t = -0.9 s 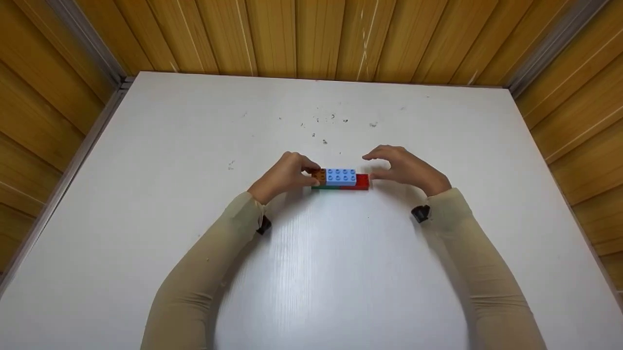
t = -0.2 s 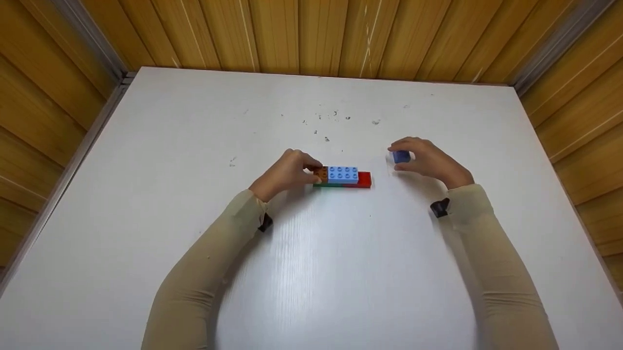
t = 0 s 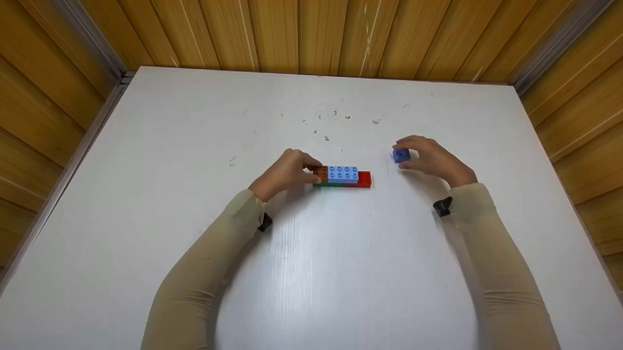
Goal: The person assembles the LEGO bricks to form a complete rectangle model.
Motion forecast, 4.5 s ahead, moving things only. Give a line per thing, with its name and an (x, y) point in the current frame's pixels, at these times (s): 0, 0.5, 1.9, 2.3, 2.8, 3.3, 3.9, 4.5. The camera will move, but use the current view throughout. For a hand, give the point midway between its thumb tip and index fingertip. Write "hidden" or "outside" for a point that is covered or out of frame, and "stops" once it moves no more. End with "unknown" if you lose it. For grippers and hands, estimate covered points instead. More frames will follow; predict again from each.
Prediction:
small blue square LEGO brick: (401, 156) (401, 155) (394, 161) (387, 164) (380, 164) (374, 167) (367, 170) (365, 174)
right hand: (403, 161) (409, 159) (401, 164) (395, 166) (386, 168) (380, 172) (374, 176) (371, 179)

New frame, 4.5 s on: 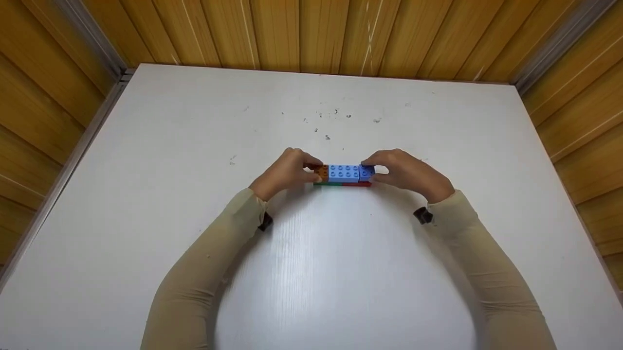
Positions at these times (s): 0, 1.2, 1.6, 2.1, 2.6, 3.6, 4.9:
small blue square LEGO brick: (366, 173) (366, 174) (366, 174) (366, 175) (366, 174) (366, 161) (364, 141)
multicolored LEGO brick assembly: (343, 175) (342, 175) (342, 176) (342, 176) (342, 175) (342, 165) (342, 146)
left hand: (327, 177) (328, 177) (328, 177) (328, 177) (327, 177) (326, 160) (324, 141)
right hand: (372, 178) (370, 179) (370, 179) (369, 179) (370, 178) (371, 165) (371, 140)

